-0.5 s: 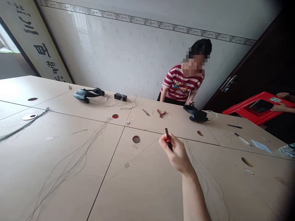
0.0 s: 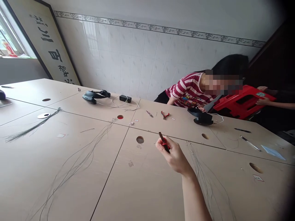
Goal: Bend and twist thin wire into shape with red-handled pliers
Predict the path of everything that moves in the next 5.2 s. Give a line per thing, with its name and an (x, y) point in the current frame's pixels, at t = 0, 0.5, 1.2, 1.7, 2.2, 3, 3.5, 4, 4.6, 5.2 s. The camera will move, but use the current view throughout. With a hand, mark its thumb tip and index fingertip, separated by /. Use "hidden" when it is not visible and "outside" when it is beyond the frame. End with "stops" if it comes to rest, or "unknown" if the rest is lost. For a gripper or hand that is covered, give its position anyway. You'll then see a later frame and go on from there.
red-handled pliers: (164, 142) (155, 151) (149, 152) (158, 151) (162, 154) (161, 152) (162, 151) (163, 151) (248, 219) outside
thin wire strand: (141, 157) (140, 169) (131, 165) hidden hidden (106, 147) (107, 146) (109, 145) (111, 145) (111, 145)
right hand: (158, 143)/(161, 149) (150, 152)/(152, 157) (143, 156)/(145, 158) (153, 147)/(152, 150) (160, 150)/(159, 153) (161, 149)/(158, 151) (161, 147)/(158, 150) (161, 147)/(159, 150) (237, 207)/(235, 209) (240, 214)/(237, 219)

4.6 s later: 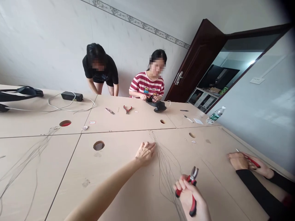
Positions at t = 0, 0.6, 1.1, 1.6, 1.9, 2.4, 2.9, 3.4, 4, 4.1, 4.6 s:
red-handled pliers: (191, 186) (193, 192) (182, 171) (146, 134) (145, 133) (148, 128) (147, 126) (150, 124) (152, 124) (147, 130) (130, 153)
left hand: (155, 153)/(159, 145) (154, 169)/(155, 157) (154, 185)/(156, 167) (154, 184)/(155, 167) (154, 183)/(155, 167) (152, 182)/(155, 165) (152, 182)/(154, 166) (152, 182)/(154, 166) (145, 176)/(152, 172) (134, 170)/(140, 167) (121, 168)/(126, 168)
right hand: (184, 180)/(184, 182) (186, 185)/(186, 189) (171, 166)/(172, 168) (143, 136)/(145, 135) (142, 135)/(144, 134) (144, 129)/(146, 129) (143, 126)/(145, 126) (145, 123)/(146, 123) (145, 123)/(147, 126) (140, 131)/(144, 132) (123, 153)/(126, 155)

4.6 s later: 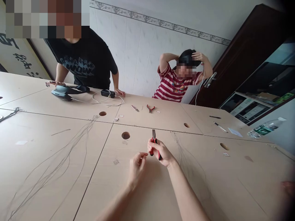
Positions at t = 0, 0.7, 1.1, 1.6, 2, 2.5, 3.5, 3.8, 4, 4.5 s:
red-handled pliers: (154, 144) (159, 150) (153, 153) (154, 153) (153, 152) (151, 150) (182, 134) (175, 137) (156, 142) (152, 146)
thin wire strand: hidden hidden hidden hidden hidden hidden (176, 167) (143, 164) (137, 161) (139, 163)
left hand: (144, 156)/(149, 157) (142, 152)/(144, 149) (143, 152)/(144, 146) (144, 156)/(148, 152) (148, 153)/(150, 153) (141, 148)/(141, 150) (125, 131)/(123, 132) (125, 132)/(124, 134) (133, 140)/(133, 141) (138, 143)/(138, 144)
right hand: (149, 142)/(151, 146) (155, 148)/(157, 152) (150, 153)/(151, 155) (151, 152)/(152, 155) (149, 152)/(151, 154) (147, 150)/(149, 153) (177, 141)/(175, 134) (166, 144)/(165, 138) (149, 147)/(149, 144) (142, 150)/(144, 153)

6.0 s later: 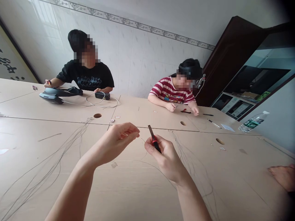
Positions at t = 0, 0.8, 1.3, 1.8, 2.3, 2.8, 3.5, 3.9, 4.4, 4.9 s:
red-handled pliers: (154, 139) (155, 140) (157, 137) (155, 143) (154, 144) (153, 146) (154, 142) stops
thin wire strand: (143, 158) (143, 159) (144, 159) (143, 161) (141, 161) (142, 162) (140, 161) (139, 160) (137, 166) (138, 165)
left hand: (139, 134)/(139, 138) (144, 139)/(144, 144) (145, 137)/(143, 145) (146, 139)/(143, 148) (148, 140)/(145, 147) (145, 142)/(145, 147) (148, 142)/(146, 143) (146, 140)/(146, 142) (148, 139)/(145, 146) (149, 139)/(145, 145)
right hand: (145, 143)/(149, 150) (145, 142)/(150, 149) (149, 140)/(150, 147) (148, 145)/(145, 143) (148, 144)/(145, 144) (150, 146)/(147, 146) (152, 144)/(152, 145) stops

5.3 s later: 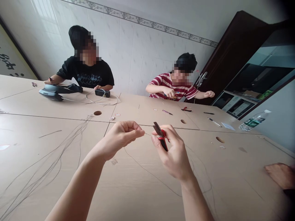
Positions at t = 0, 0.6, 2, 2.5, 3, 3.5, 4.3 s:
thin wire strand: (136, 161) (137, 162) (141, 163) stops
left hand: (144, 130)/(138, 136) (147, 133)/(141, 139) (151, 132)/(146, 138) (148, 134)/(147, 139) (150, 133)/(148, 139) (146, 135)/(145, 140) (149, 133)/(145, 139)
right hand: (155, 137)/(153, 137) (152, 138)/(151, 141) (153, 137)/(155, 143) stops

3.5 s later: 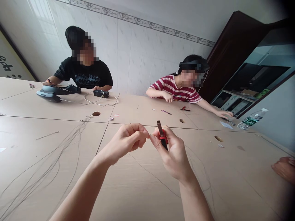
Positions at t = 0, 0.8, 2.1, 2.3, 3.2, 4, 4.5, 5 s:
thin wire strand: (139, 164) (141, 165) (140, 164) (140, 164) (144, 162) (144, 159) stops
left hand: (145, 136)/(143, 140) (148, 133)/(143, 140) (147, 133)/(144, 140) (147, 133)/(143, 140) (146, 133)/(148, 138) (147, 131)/(146, 137) (147, 130)/(146, 137) (145, 129)/(144, 136)

